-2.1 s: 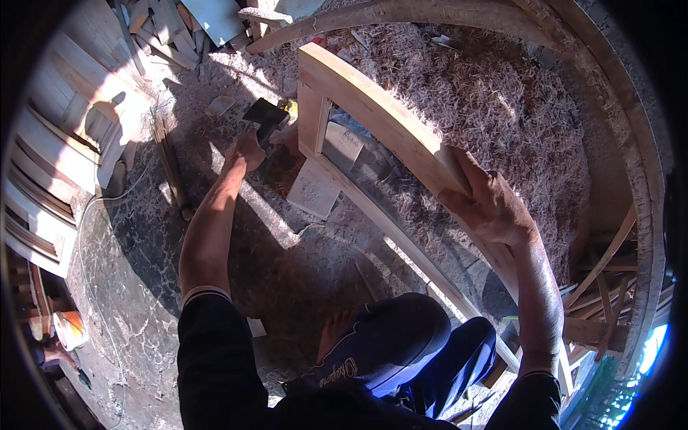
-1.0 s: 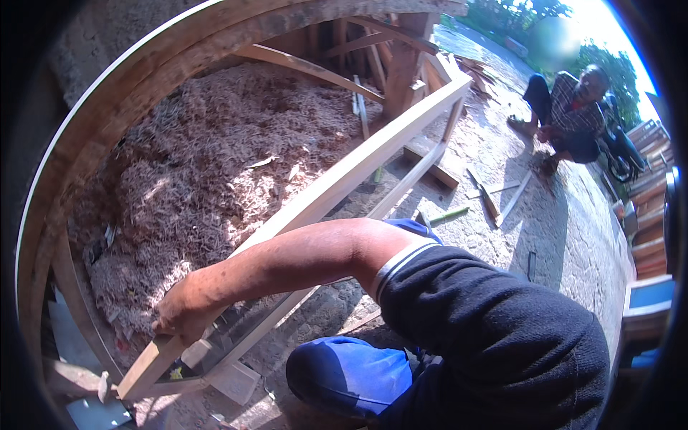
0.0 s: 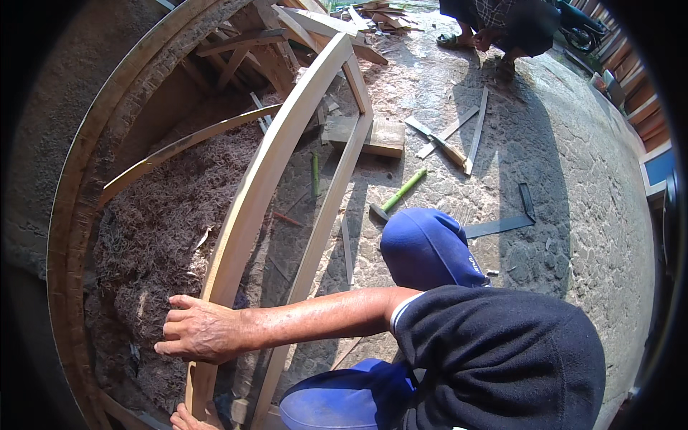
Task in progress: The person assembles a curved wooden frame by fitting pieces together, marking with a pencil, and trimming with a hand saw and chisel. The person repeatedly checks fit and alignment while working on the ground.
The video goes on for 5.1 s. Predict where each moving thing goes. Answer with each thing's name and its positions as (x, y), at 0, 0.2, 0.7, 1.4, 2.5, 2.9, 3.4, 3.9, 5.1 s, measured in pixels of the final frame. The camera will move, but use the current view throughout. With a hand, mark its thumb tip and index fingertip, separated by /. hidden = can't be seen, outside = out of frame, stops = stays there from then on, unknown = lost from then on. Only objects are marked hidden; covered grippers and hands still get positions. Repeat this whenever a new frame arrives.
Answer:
wooden frame with glass pane: (274, 226) (276, 221) (291, 223) (146, 313) (160, 332) (159, 302) (189, 267) (180, 262) (163, 229)
left hand: (200, 400)/(176, 407) (205, 381)/(186, 388) (242, 320)/(211, 325) unknown
right hand: (194, 353)/(172, 340) (286, 222)/(296, 194) (328, 239)/(309, 252) (258, 90)/(235, 92) (137, 144)/(143, 117) (174, 113)/(178, 86) unknown

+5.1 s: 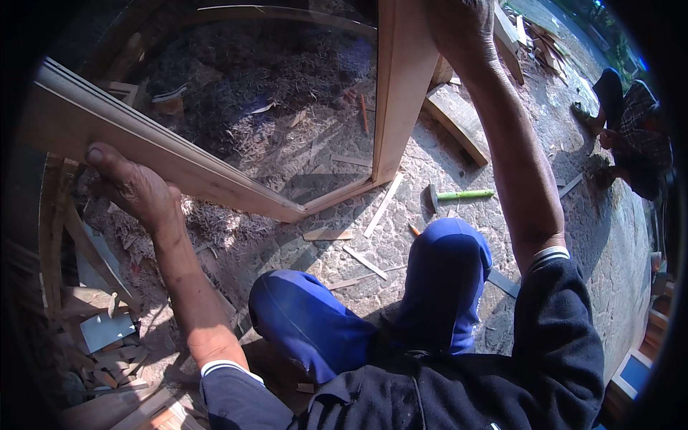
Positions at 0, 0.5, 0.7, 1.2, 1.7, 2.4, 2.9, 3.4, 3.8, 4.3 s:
wooden frame with glass pane: (247, 75) (271, 100) (252, 68) hidden outside (291, 151) (375, 134) (382, 134) (382, 134) (394, 136)
left hand: (91, 157)/(100, 146) (76, 157)/(93, 142) (100, 151)/(108, 138) (132, 132)/(148, 112) (47, 174)/(74, 147) (135, 279)/(103, 253) (226, 238)/(195, 230) (227, 242)/(198, 233) (227, 241)/(197, 231) (268, 210)/(251, 196)
right hand: outside outside outside outside outside (439, 108)/(413, 106) (385, 168)/(362, 166) (396, 161)/(384, 163) (394, 162)/(380, 166) (441, 205)/(441, 190)

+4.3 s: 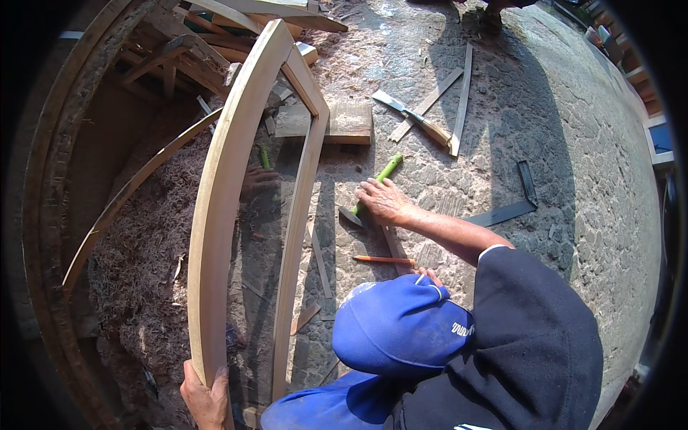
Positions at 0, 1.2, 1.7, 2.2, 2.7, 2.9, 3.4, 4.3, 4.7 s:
wooden frame with glass pane: (258, 220) (261, 210) (261, 208) (261, 212) (259, 209) (261, 206) (256, 205) (232, 344) (236, 376)
green-handled hammer: (373, 188) (265, 3) (269, 8) (272, 13) (273, 6) (271, 12) (379, 178) (388, 190) (317, 146)
left hand: (221, 369)/(206, 365) (228, 225)/(225, 192) (228, 226)/(225, 192) (227, 226)/(224, 191) (227, 223)/(223, 188) (226, 227)/(223, 195) (199, 222)/(193, 200) (199, 330)/(189, 340) (208, 415)/(212, 428)
right hand: (369, 209)/(357, 197) (304, 14)/(262, 5) (298, 4)/outside (312, 15)/(280, 10) (292, 14)/(269, 6) (284, 17)/(262, 8) (374, 194)/(374, 173) (388, 172)/(386, 155) (336, 166)/(327, 137)

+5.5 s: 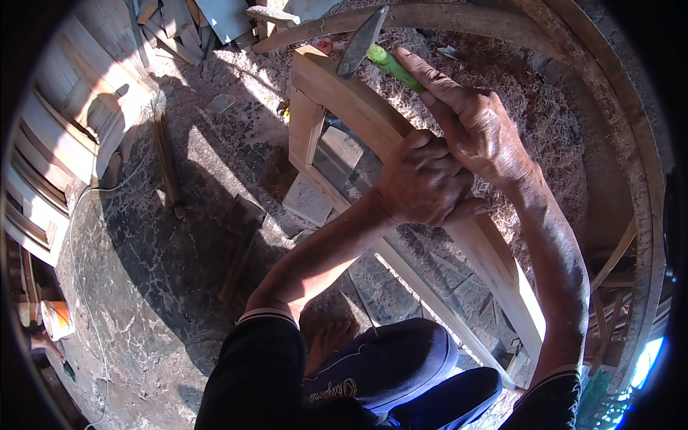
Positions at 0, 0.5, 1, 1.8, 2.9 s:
wooden frame with glass pane: (414, 231) (399, 216) (408, 227) (497, 330) (481, 372)
green-handled hammer: (385, 61) (363, 19) (356, 44) (435, 392) (423, 398)
left hand: (484, 206)/(451, 187) (483, 204)/(450, 193) (483, 205)/(448, 191) (440, 211)/(440, 174) (472, 329)/(467, 306)
right hand: (433, 98)/(412, 59) (391, 66)/(367, 35) (405, 75)/(378, 36) (432, 399)/(435, 394) (463, 363)/(462, 341)

